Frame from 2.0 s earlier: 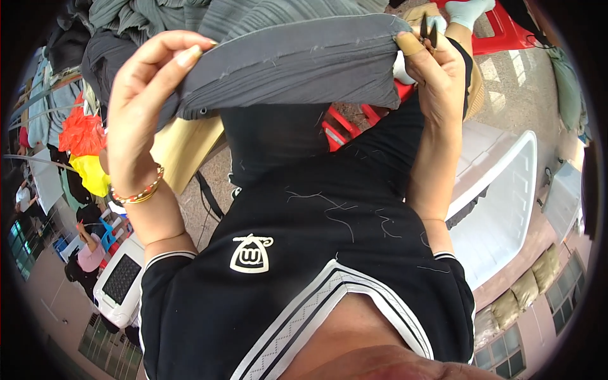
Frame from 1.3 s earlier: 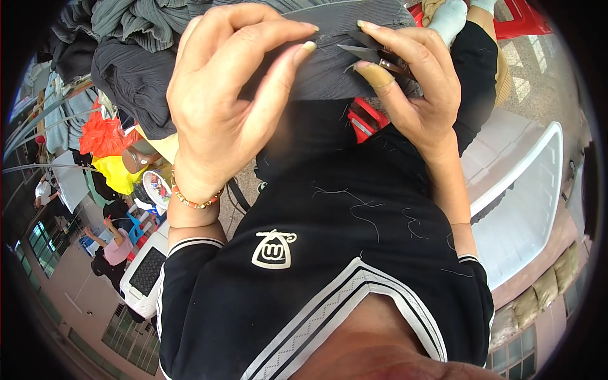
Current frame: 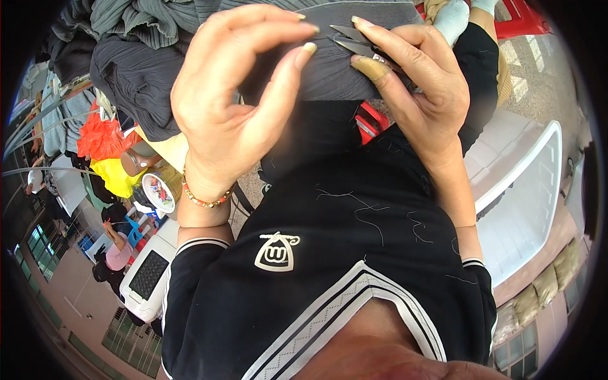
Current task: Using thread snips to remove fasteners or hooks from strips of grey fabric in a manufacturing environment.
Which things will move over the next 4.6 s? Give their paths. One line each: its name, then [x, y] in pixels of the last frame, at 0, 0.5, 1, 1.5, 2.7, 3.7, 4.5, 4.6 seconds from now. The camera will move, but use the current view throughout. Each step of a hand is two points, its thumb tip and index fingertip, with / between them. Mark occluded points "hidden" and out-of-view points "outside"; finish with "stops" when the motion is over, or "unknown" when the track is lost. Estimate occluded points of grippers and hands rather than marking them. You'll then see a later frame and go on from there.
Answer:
grey ribbed garment: [328, 55] [307, 54] [302, 57] [296, 59] [261, 69] [282, 67] [371, 32] [376, 33]
metal thread snips: [372, 50] [370, 57] [353, 57] [370, 44] [326, 66] [390, 44] [542, 71] [542, 71]
left hand: [292, 51]/[296, 24] [249, 66]/[249, 34] unknown
right hand: [361, 66]/[358, 23] [365, 77]/[356, 31] [355, 84]/[339, 33] [363, 71]/[357, 24] [331, 106]/[307, 47] [357, 76]/[347, 31] [518, 66]/[514, 40] [520, 67]/[517, 40]

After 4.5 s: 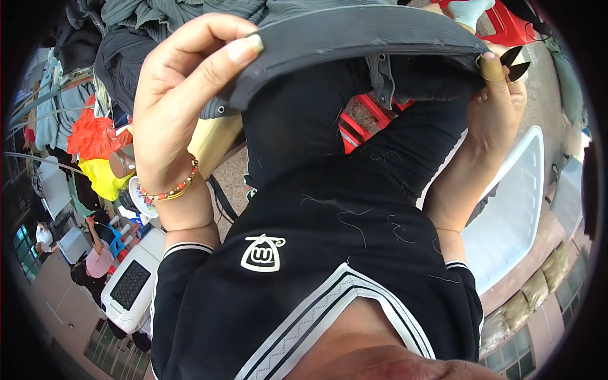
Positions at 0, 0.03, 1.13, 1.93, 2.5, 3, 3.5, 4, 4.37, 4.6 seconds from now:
grey ribbed garment: [356, 38] [361, 39] [306, 56] [296, 58] [262, 62] [274, 58] [273, 60] [273, 60] [267, 64] [270, 69]
metal thread snips: [511, 66] [512, 67] [358, 75] [345, 70] [306, 71] [311, 71] [313, 72] [312, 73] [307, 74] [311, 64]
left hand: [243, 49]/[255, 34] [246, 52]/[261, 38] [275, 76]/[279, 57] [263, 78]/[263, 70] [215, 92]/[215, 77] [255, 64]/[252, 57] [250, 67]/[247, 62] [243, 73]/[240, 66] [233, 85]/[230, 78] [240, 78]/[239, 71]
right hand: [488, 65]/[484, 43] [491, 66]/[488, 43] [348, 94]/[340, 48] [346, 92]/[335, 53] [317, 97]/[288, 54] [321, 94]/[293, 54] [324, 94]/[295, 56] [320, 97]/[293, 57] [314, 93]/[286, 57] [318, 80]/[295, 46]

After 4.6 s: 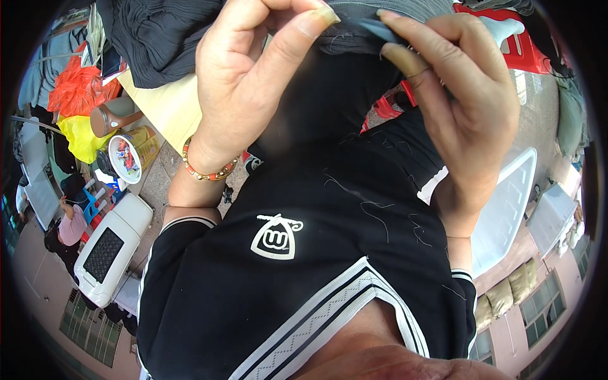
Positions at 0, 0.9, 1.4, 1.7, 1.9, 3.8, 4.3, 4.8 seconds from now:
grey ribbed garment: [350, 27] [325, 25] [318, 22] [319, 24] [338, 24] [371, 13] [403, 14] [408, 7]
metal thread snips: [394, 38] [378, 48] [376, 44] [380, 47] [446, 53] hidden [449, 57] [471, 52]
left hand: [313, 25]/[312, 16] [284, 12]/[294, 8] [247, 9]/outside [251, 29]/[266, 20] [243, 28]/[254, 20] outside [359, 26]/outside [384, 37]/[386, 25]
right hand: [391, 57]/[386, 14] [387, 74]/[366, 26] [383, 69]/[367, 26] [384, 70]/[373, 21] [403, 54]/[417, 15] [464, 30]/[462, 25] [434, 60]/[447, 32] [462, 61]/[465, 37]

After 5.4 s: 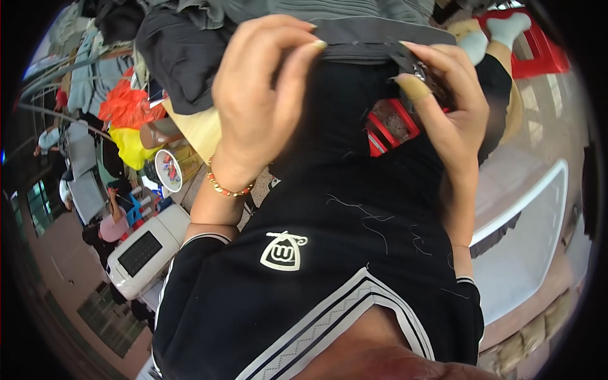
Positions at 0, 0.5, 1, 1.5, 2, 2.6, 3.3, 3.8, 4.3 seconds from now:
grey ribbed garment: [353, 38] [347, 41] [349, 42] [347, 39] [341, 38] [315, 49] [293, 53] [325, 49] [313, 51]
metal thread snips: [413, 66] [394, 73] [394, 75] [391, 76] [389, 74] [354, 84] [332, 72] [378, 70] [365, 67]
left hand: [310, 46]/[307, 40] [326, 64]/[323, 48] [325, 64]/[319, 52] [322, 67]/[325, 62] [332, 86]/[335, 79] [300, 112]/[278, 117] [295, 124]/[272, 118] [292, 78]/[279, 67] [270, 66]/[263, 55]
right hand: [402, 82]/[409, 49] [379, 84]/[384, 51] [380, 85]/[386, 50] [378, 86]/[386, 51] [375, 87]/[387, 49] [357, 99]/[342, 56] [349, 85]/[325, 49] [379, 86]/[369, 44] [365, 85]/[355, 43]

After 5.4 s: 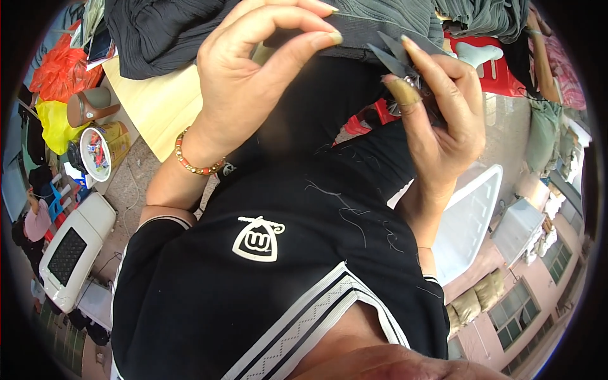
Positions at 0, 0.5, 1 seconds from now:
grey ribbed garment: [356, 33] [343, 31] [334, 31]
metal thread snips: [403, 68] [389, 60] [382, 66]
left hand: [313, 39]/[320, 27] [303, 42]/[316, 26] [293, 38]/[298, 27]
right hand: [387, 84]/[407, 44] [379, 79]/[390, 37] [371, 87]/[383, 42]

